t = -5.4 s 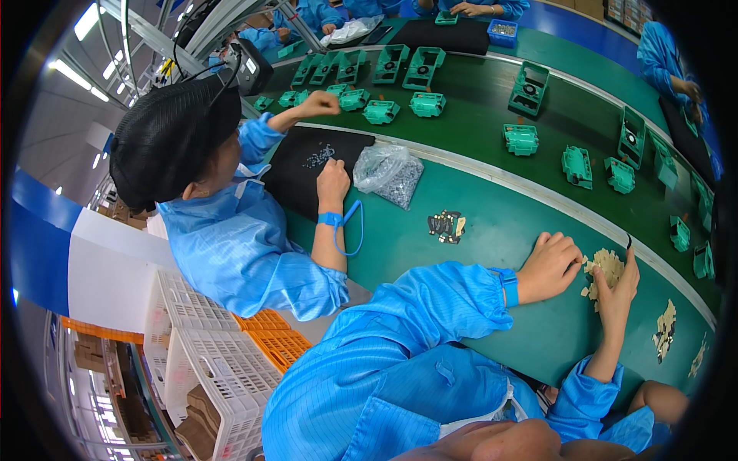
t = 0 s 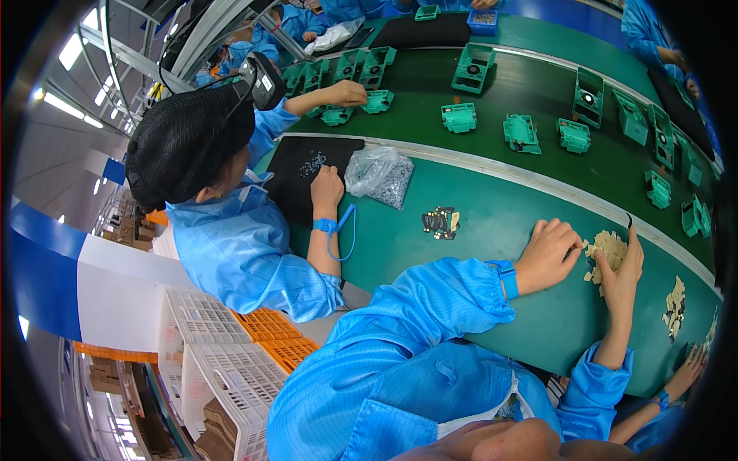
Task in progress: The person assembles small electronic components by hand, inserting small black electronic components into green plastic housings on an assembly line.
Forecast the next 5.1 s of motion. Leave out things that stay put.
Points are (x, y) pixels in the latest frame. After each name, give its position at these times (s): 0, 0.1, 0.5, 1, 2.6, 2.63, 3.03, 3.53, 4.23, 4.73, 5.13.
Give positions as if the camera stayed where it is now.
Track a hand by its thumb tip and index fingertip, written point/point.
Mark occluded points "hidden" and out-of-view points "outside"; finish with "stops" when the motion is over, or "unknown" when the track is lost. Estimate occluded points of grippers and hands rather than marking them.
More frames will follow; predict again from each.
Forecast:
green plastic housing with orange ribbon cable: (691, 218) (691, 218) (691, 218) (691, 218) (564, 287) (559, 295) (544, 297) (543, 302) (537, 321) (528, 306) (519, 303)
small flat black component: (630, 219) (630, 219) (629, 219) (628, 221) (584, 224) (573, 227) (555, 228) (573, 263) (593, 313) (586, 315) (569, 305)
left hand: (575, 251)/(575, 248) (576, 251)/(575, 248) (575, 249)/(574, 248) (575, 251)/(574, 249) (554, 232)/(552, 227) (545, 237)/(544, 232) (528, 289)/(532, 273) (514, 286)/(516, 267) (513, 344)/(526, 303) (499, 303)/(502, 281) (513, 321)/(517, 273)
right hand: (603, 253)/(632, 225) (604, 253)/(632, 225) (600, 253)/(631, 224) (596, 255)/(631, 228) (585, 278)/(596, 227) (571, 289)/(579, 234) (550, 294)/(560, 233) (539, 322)/(558, 278) (557, 336)/(590, 314) (560, 336)/(588, 314) (545, 339)/(566, 307)

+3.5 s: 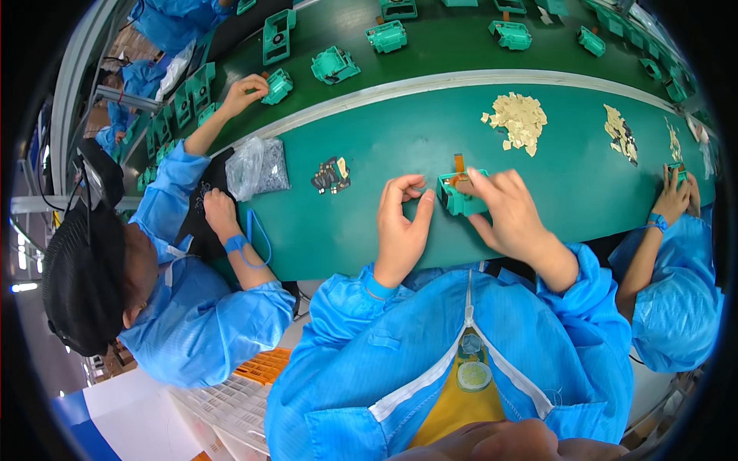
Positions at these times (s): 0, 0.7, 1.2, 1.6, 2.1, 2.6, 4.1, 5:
green plastic housing with orange ribbon cable: (462, 194) (472, 214) (454, 205) (444, 208) (445, 215) (442, 215) (448, 224) (452, 219)
small flat black component: (476, 141) (527, 176) (520, 181) (496, 182) (497, 199) (484, 218) (497, 208) (492, 229)
left hand: (429, 195)/(420, 177) (464, 247)/(450, 204) (424, 219)/(413, 197) (449, 227)/(425, 182) (436, 191)/(441, 173) (436, 218)/(438, 186) (452, 257)/(433, 192) (461, 238)/(436, 179)
right hand: (475, 213)/(463, 163) (503, 216)/(525, 178) (506, 214)/(522, 179) (492, 226)/(495, 185) (495, 206)/(491, 200) (488, 213)/(491, 216) (495, 209)/(493, 205) (482, 234)/(493, 233)

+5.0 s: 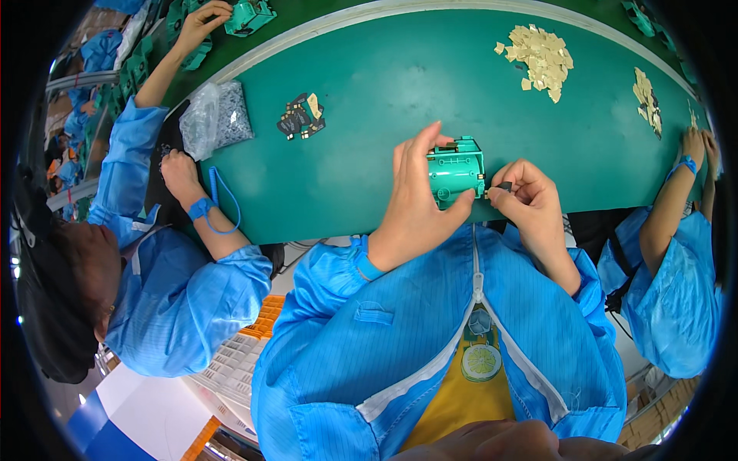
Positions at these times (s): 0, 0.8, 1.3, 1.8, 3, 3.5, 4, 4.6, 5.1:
small flat black component: (504, 187) (501, 185) (501, 185) (498, 184) (484, 181) (474, 206) (470, 208) stops
left hand: (464, 193)/(436, 120) (464, 194)/(443, 127) (467, 194)/(444, 127) (465, 192)/(439, 127) (462, 201)/(421, 125) (459, 222)/(434, 145) (444, 217)/(442, 163) stops
right hand: (491, 191)/(504, 191) (487, 190)/(501, 190) (487, 188)/(502, 189) (486, 191)/(497, 189) (481, 184)/(486, 188) (480, 205)/(482, 207) (475, 215)/(480, 212) (472, 215)/(483, 210) (469, 214)/(482, 211)

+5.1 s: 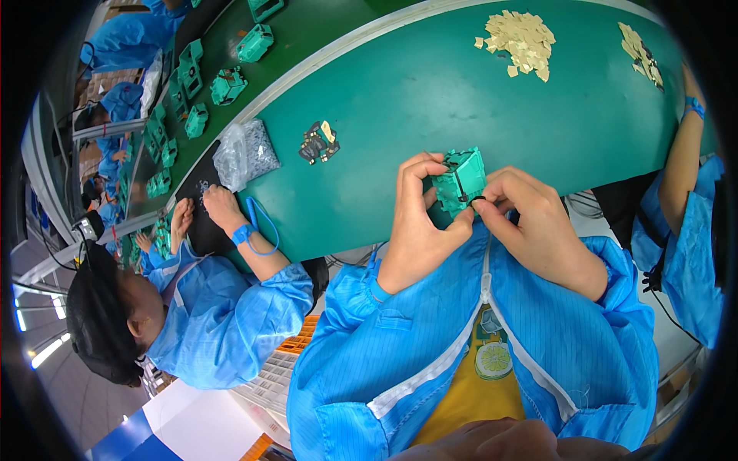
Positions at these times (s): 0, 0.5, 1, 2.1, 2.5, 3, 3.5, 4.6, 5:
green plastic housing with orange ribbon cable: (459, 181) (446, 185) (406, 232) outside outside stops
left hand: (461, 213)/(445, 163) (460, 207)/(444, 163) (479, 202)/(456, 158) (425, 200)/(406, 180) (340, 155)/(333, 152) (336, 128)/(329, 132) (334, 121)/(330, 131) (346, 127)/(342, 133) (340, 126)/(336, 135)
right hand: (481, 207)/(493, 202) (472, 185)/(483, 163) (490, 174)/(499, 155) outside (441, 37)/(443, 32) (466, 83)/(466, 79) (458, 85)/(460, 82) stops

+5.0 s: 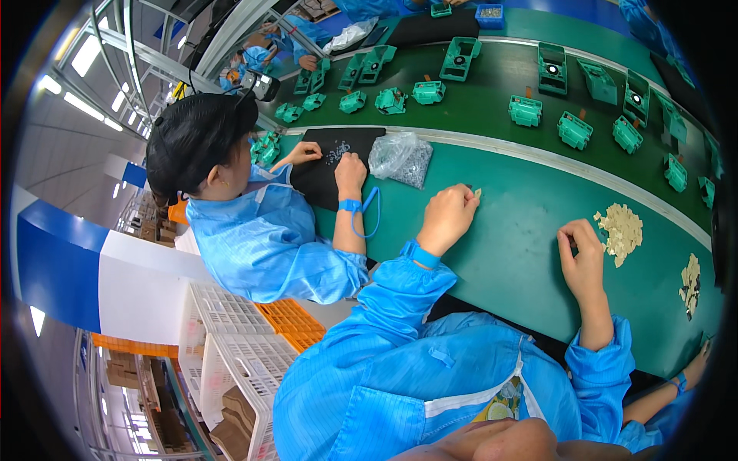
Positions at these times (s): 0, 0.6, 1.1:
small black component with yellow backing: (477, 194) (467, 182) (582, 225)
left hand: (476, 200)/(467, 203) (468, 183)/(462, 181) (579, 231)/(582, 225)
right hand: (564, 235)/(565, 235) (563, 236)/(565, 237) (585, 225)/(584, 216)

